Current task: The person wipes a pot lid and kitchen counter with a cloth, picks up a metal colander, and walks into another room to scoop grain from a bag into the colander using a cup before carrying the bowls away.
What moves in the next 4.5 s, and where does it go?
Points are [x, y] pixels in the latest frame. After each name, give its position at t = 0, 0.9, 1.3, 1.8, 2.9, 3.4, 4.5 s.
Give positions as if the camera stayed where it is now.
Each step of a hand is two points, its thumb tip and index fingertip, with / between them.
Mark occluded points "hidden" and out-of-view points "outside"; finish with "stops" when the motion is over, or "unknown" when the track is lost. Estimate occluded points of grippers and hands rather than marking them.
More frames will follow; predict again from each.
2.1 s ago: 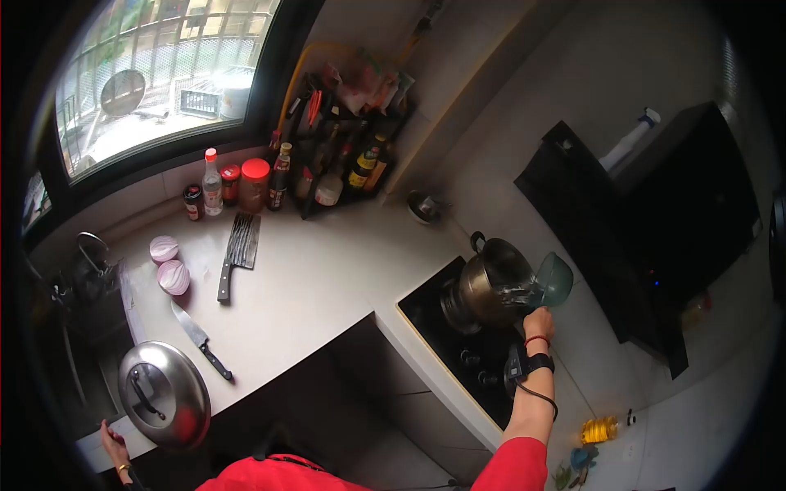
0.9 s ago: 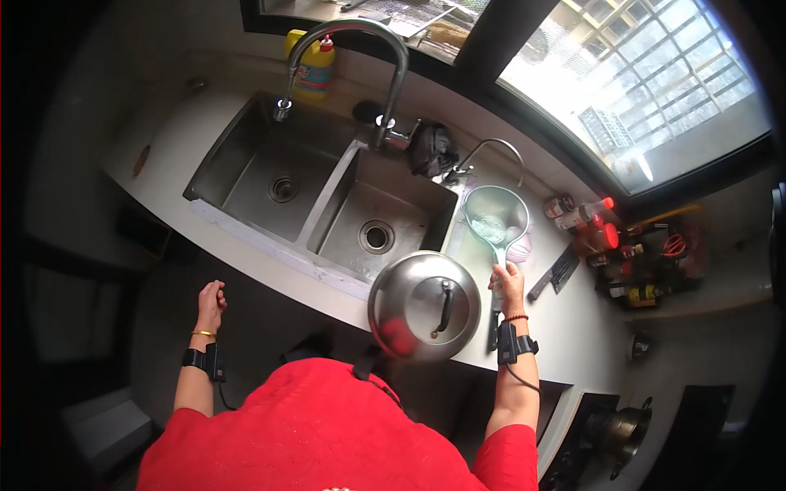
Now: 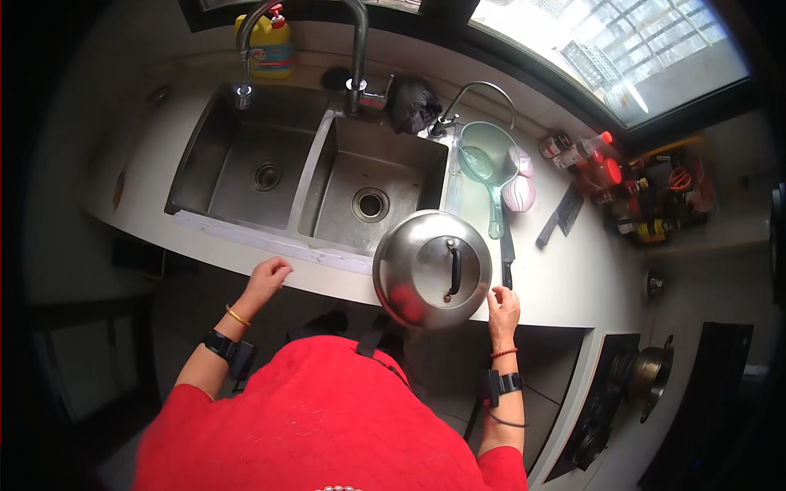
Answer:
steel pot lid with black handle: [432, 269] [442, 272] [444, 274] [456, 272] stops
pointed kitchen knife with black handle: [507, 255] [495, 320] [487, 334] [476, 329] [475, 323] [479, 327] [471, 337]
left hand: [289, 270]/[289, 271] [424, 301]/[428, 248] [433, 304]/[446, 249] unknown
right hand: [491, 295]/[495, 292] [512, 346]/[512, 337] [495, 352]/[492, 346] [486, 345]/[493, 350] [485, 341]/[489, 346] [485, 343]/[490, 347] [479, 352]/[480, 359]

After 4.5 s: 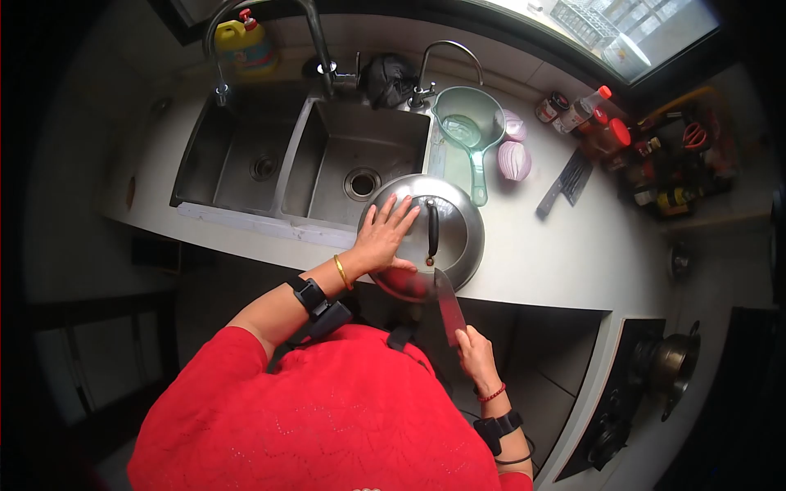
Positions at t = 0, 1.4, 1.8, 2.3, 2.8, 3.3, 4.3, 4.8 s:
pointed kitchen knife with black handle: [451, 314] [455, 301] [459, 300] [460, 297] [464, 304] [470, 308] [489, 304] [499, 286]
right hand: [460, 330]/[463, 340] [467, 318]/[468, 332] [471, 318]/[472, 332] [474, 316]/[475, 330] [476, 324]/[477, 337] [479, 328]/[479, 340] [493, 322]/[495, 333] [497, 309]/[496, 315]

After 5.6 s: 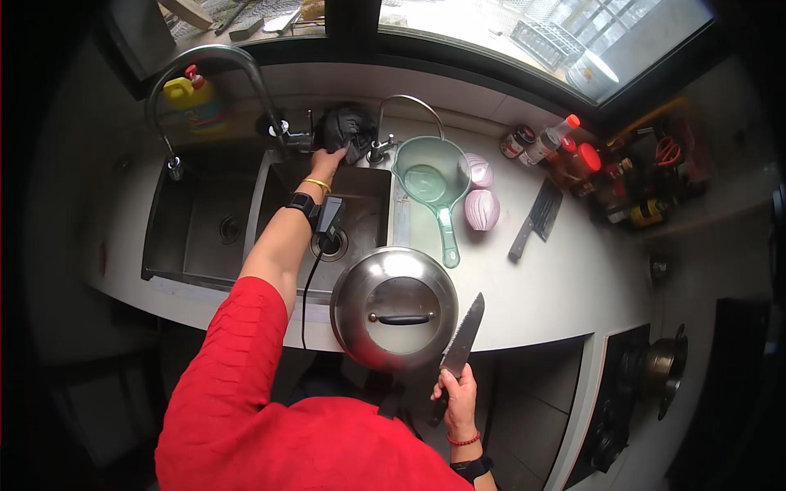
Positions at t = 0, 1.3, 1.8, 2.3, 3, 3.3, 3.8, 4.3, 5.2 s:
steel pot lid with black handle: [394, 308] [370, 303] stops
pointed kitchen knife with black handle: [459, 346] [420, 311] [416, 313] [345, 320] [306, 327] [320, 316] [308, 328] [329, 298] [326, 300]
gray cleaning cloth: [346, 131] [322, 267] [300, 266] [256, 273] [257, 277] [257, 279] [264, 277] [254, 273] [253, 268]
left hand: [345, 147]/[335, 155] [316, 275]/[323, 272] [313, 301]/[320, 298] [304, 299]/[311, 296] [294, 277]/[299, 270] [304, 311]/[311, 305] [301, 312]/[309, 306] [297, 315]/[303, 309] [293, 290]/[298, 280]
right hand: [445, 372]/[446, 368] [409, 326]/[409, 329] [406, 328]/[408, 331] [344, 347]/[346, 345] [308, 352]/[310, 349] [318, 340]/[325, 339] [304, 340]/[308, 338] [322, 330]/[324, 310] [342, 332]/[340, 304]

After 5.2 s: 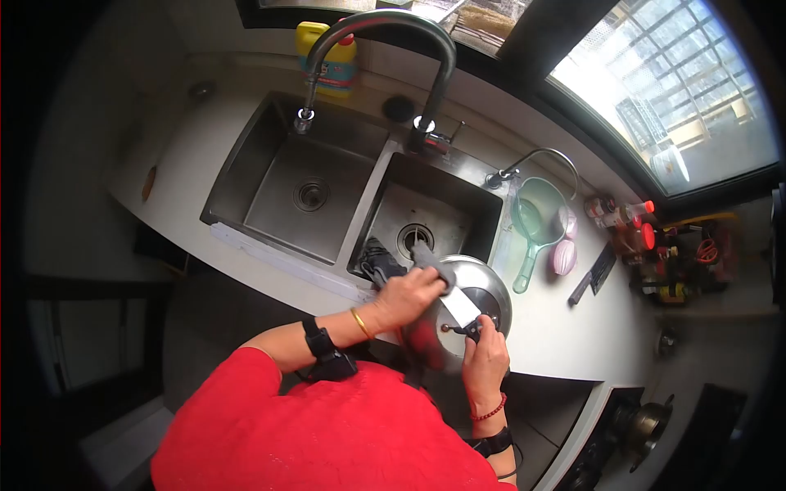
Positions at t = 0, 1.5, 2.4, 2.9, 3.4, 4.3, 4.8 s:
pointed kitchen knife with black handle: [463, 309] [553, 337] stops
gray cleaning cloth: [403, 264] [406, 284] [404, 291] [382, 270] [409, 278] [424, 271] [421, 267]
left hand: [430, 293]/[439, 285] [444, 312]/[458, 300] [428, 331]/[438, 322] [378, 253]/[385, 243] [431, 310]/[454, 294] [448, 292]/[467, 285] [431, 277]/[446, 275]
right hand: [471, 340]/[482, 317] [543, 357]/[555, 348] [469, 312]/[481, 311] [480, 292]/[480, 302] [493, 303]/[484, 311] [491, 306]/[482, 316] [490, 307]/[480, 317]

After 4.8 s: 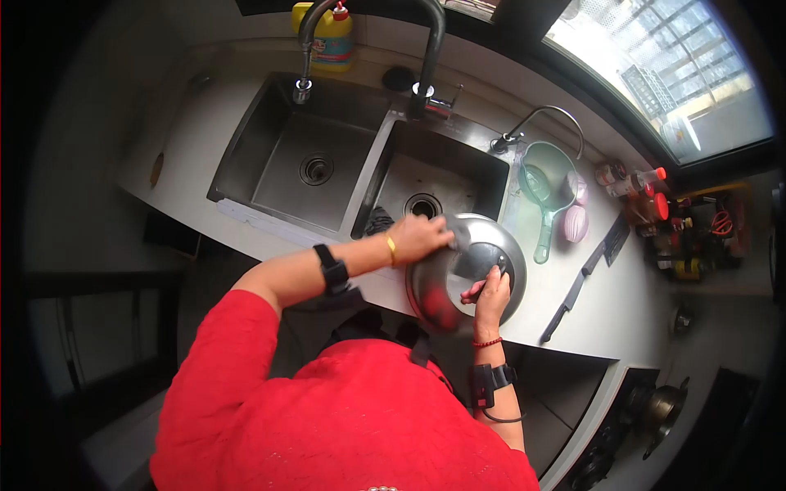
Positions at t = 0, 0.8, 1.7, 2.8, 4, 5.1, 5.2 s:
steel pot lid with black handle: [467, 274] [469, 274] [480, 282] [472, 276] [455, 289] [465, 288] [464, 288]
gray cleaning cloth: [424, 228] [417, 239] [428, 242] [409, 240] [411, 247] [411, 234] [417, 231]
left hand: [434, 239]/[450, 236] [439, 272]/[428, 258] [445, 274]/[434, 282] [407, 276]/[401, 266] [434, 279]/[426, 269] [445, 263]/[439, 260] [463, 259]/[460, 257]
right hand: [496, 269]/[487, 280] [497, 268]/[486, 280] [496, 270]/[485, 280] [492, 268]/[479, 275] [463, 287]/[475, 292] stops

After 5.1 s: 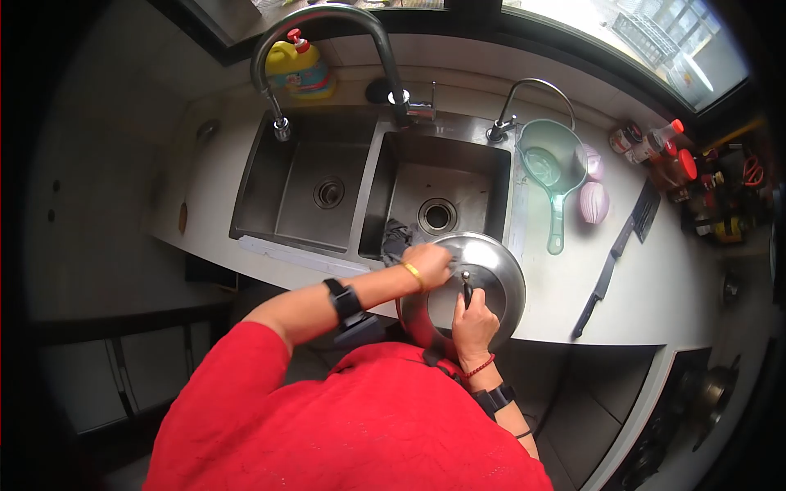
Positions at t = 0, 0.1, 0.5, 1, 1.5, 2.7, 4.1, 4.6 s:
steel pot lid with black handle: [462, 295] [461, 295] [456, 296] [453, 299] [448, 299] [545, 356] [718, 427] [720, 405]
gray cleaning cloth: [405, 245] [411, 242] [416, 245] [411, 238] [409, 232] [435, 259] [440, 263] [447, 270]
left hand: [443, 270]/[439, 268] [462, 263]/[460, 261] [439, 269]/[433, 268] [471, 266]/[473, 262] [413, 227]/[421, 226] [462, 307]/[455, 291] [437, 285]/[421, 268] [445, 301]/[427, 277]
right hand: [460, 296]/[473, 301] [461, 295]/[472, 300] [457, 298]/[467, 303] [453, 299]/[464, 303] [451, 298]/[461, 303] [587, 386]/[580, 393] unknown

